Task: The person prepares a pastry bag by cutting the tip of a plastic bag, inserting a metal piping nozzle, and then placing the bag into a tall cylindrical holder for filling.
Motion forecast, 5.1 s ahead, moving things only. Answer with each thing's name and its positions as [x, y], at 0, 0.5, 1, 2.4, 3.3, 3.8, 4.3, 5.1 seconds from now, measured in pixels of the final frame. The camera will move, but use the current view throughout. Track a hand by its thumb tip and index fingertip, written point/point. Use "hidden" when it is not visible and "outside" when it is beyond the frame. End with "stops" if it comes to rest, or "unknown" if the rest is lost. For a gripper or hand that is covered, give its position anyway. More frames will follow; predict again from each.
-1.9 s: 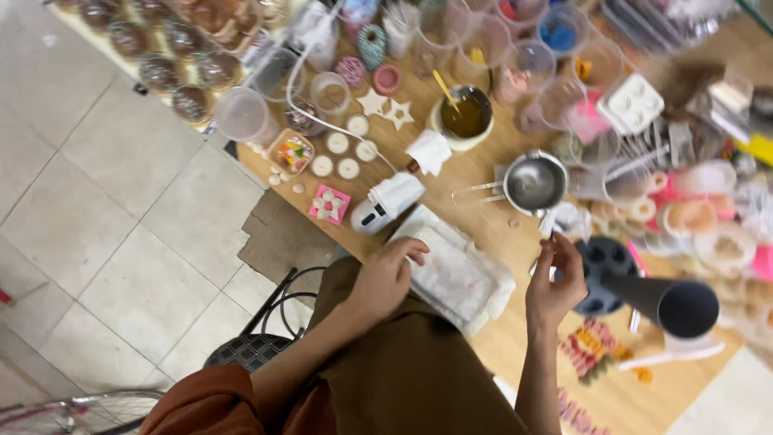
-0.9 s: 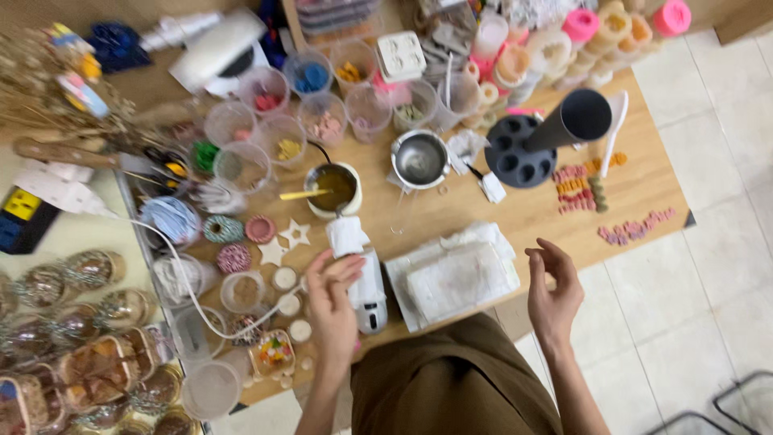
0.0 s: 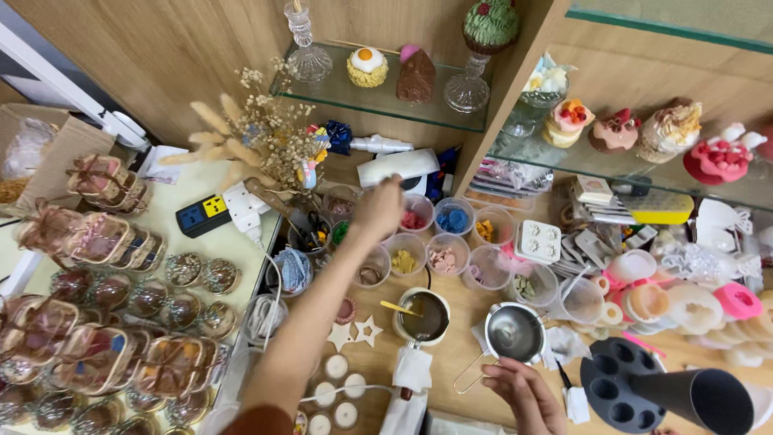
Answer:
roll of white plastic piping bags: [382, 144] [383, 138] [430, 155] outside outside outside outside outside
left hand: [397, 193]/[397, 182] [372, 137]/[372, 122] [413, 186]/[401, 169] outside outside outside outside outside

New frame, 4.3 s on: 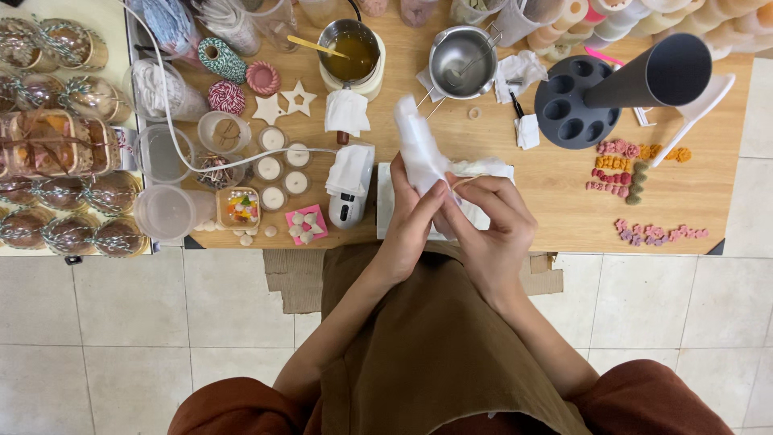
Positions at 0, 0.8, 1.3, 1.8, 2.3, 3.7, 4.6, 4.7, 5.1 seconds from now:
roll of white plastic piping bags: [423, 157] [418, 168] [420, 167] [417, 167] [412, 171] [441, 191] [450, 183] [440, 183] [462, 185]
single translucent piping bag: hidden hidden hidden hidden hidden [500, 203] [635, 236] [669, 245] [646, 168]
tan rubber band: [466, 182] [510, 195] [517, 183] [528, 186] [503, 225] [527, 173] [608, 180] [615, 180] [637, 182]
left hand: [441, 186]/[418, 147] [415, 185]/[398, 143] [429, 183]/[402, 145] [426, 188]/[402, 148] [420, 186]/[400, 153] [444, 214]/[448, 185] [475, 198]/[473, 166] [462, 195]/[458, 166] [450, 160]/[474, 154]
right hand: [443, 202]/[455, 185] [448, 227]/[491, 222] [469, 211]/[511, 214] [472, 197]/[514, 215] [462, 202]/[487, 238] [510, 189]/[523, 192] [735, 218]/[743, 230] [766, 222]/[768, 240] [612, 174]/[620, 180]

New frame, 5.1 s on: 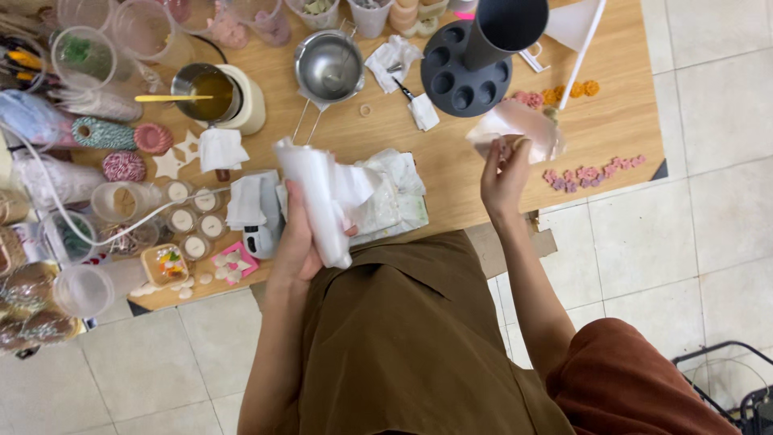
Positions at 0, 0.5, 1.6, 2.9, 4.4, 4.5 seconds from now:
roll of white plastic piping bags: [320, 201] [331, 200] [310, 203] [294, 233] [310, 236] [301, 231]
single translucent piping bag: [517, 128] [463, 133] [434, 152] stops
left hand: [291, 183]/[329, 166] [287, 182]/[338, 171] [298, 233]/[281, 205] [306, 237]/[319, 216] [310, 262]/[291, 251] [307, 260]/[293, 251]
right hand: [494, 141]/[503, 145] [421, 147]/[437, 141] [313, 222]/[347, 209] [322, 235]/[351, 210] [312, 242]/[310, 201] [309, 246]/[307, 203]

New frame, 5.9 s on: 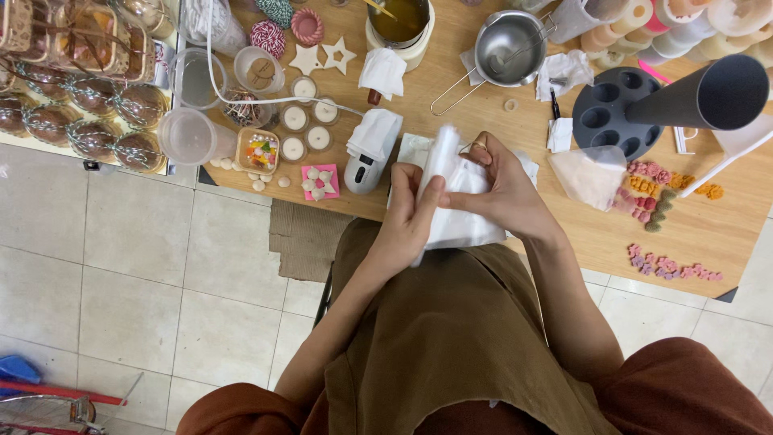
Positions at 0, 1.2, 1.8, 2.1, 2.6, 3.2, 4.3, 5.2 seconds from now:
roll of white plastic piping bags: [443, 191] [457, 192] [452, 195] [457, 200] [463, 195] [453, 189] [493, 197] [489, 192]
tan rubber band: [478, 149] [513, 153] [503, 159] [504, 159] [516, 164] hidden [532, 167] [574, 227]
left hand: [432, 179]/[427, 180] [452, 170]/[458, 159] [444, 176]/[452, 176] [427, 197]/[451, 187] [451, 206]/[454, 191] [457, 196]/[451, 168] [493, 217]/[479, 180] [464, 180]/[460, 198]
right hand: [439, 199]/[478, 165] [471, 196]/[516, 176] [465, 196]/[504, 181] [468, 198]/[502, 183] [479, 196]/[506, 185] [470, 206]/[497, 178] [498, 212]/[539, 183] [481, 251]/[570, 248]

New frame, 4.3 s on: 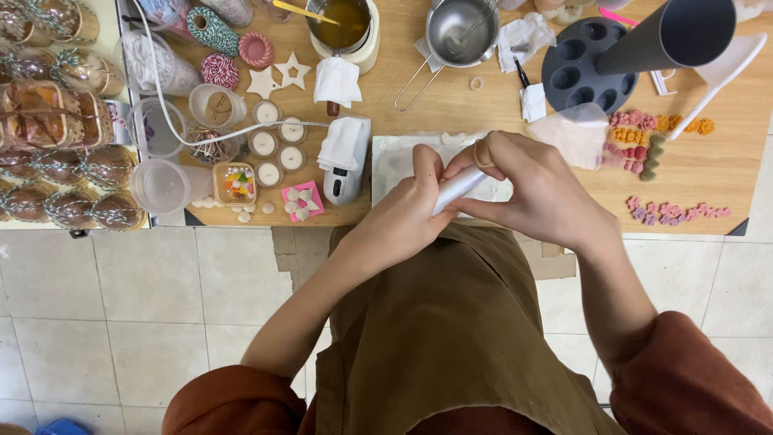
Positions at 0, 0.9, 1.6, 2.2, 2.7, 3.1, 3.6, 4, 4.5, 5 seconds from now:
roll of white plastic piping bags: [452, 190] [437, 189] [445, 190] [448, 193] [446, 180] [457, 174] [456, 184] [458, 195] stops
tan rubber band: [479, 155] [524, 210] [532, 225] [485, 193] [486, 167] [501, 142] [501, 138] [502, 143] [516, 136] [505, 126]
left hand: [459, 208]/[437, 174] [413, 181]/[413, 200] [423, 165]/[421, 166] [436, 189]/[443, 174] [432, 201]/[428, 180] [442, 190]/[439, 165] [454, 207]/[440, 180] [451, 216]/[436, 208] [451, 220]/[443, 223] [450, 206]/[447, 214]
right hand: [457, 205]/[488, 170] [440, 249]/[520, 233] [443, 218]/[513, 231] [465, 209]/[481, 199] [460, 199]/[498, 191] [467, 174]/[486, 176] [465, 171]/[495, 166] [479, 182]/[498, 171] [516, 185]/[529, 157] [477, 184]/[516, 155]

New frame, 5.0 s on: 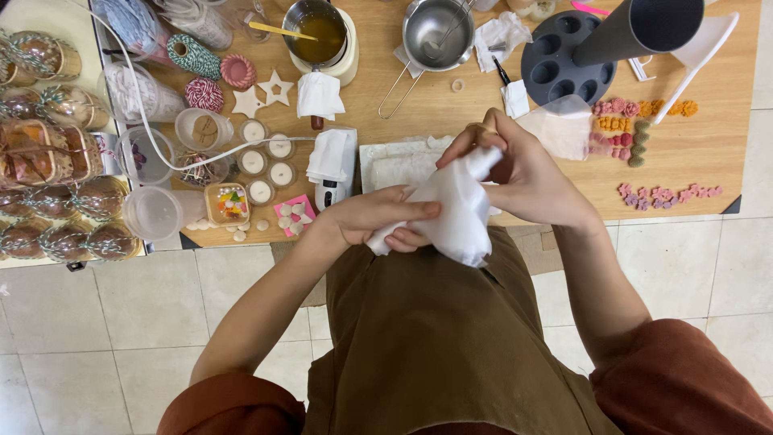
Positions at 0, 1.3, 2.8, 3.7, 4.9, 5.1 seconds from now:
roll of white plastic piping bags: [447, 203] [414, 180] [403, 208] [419, 197] [443, 192] [443, 187]
tan rubber band: [483, 128] [515, 141] [449, 178] [484, 155] [500, 139] [499, 134]
left hand: [437, 211]/[437, 218] [416, 176]/[432, 182] [421, 189]/[426, 208] [423, 187]/[434, 199] [438, 198]/[436, 211] [445, 212]/[444, 197]
right hand: [461, 187]/[497, 156] [447, 176]/[484, 165] [440, 208]/[463, 194] [446, 203]/[488, 180] [456, 187]/[496, 162] [456, 182]/[494, 160]

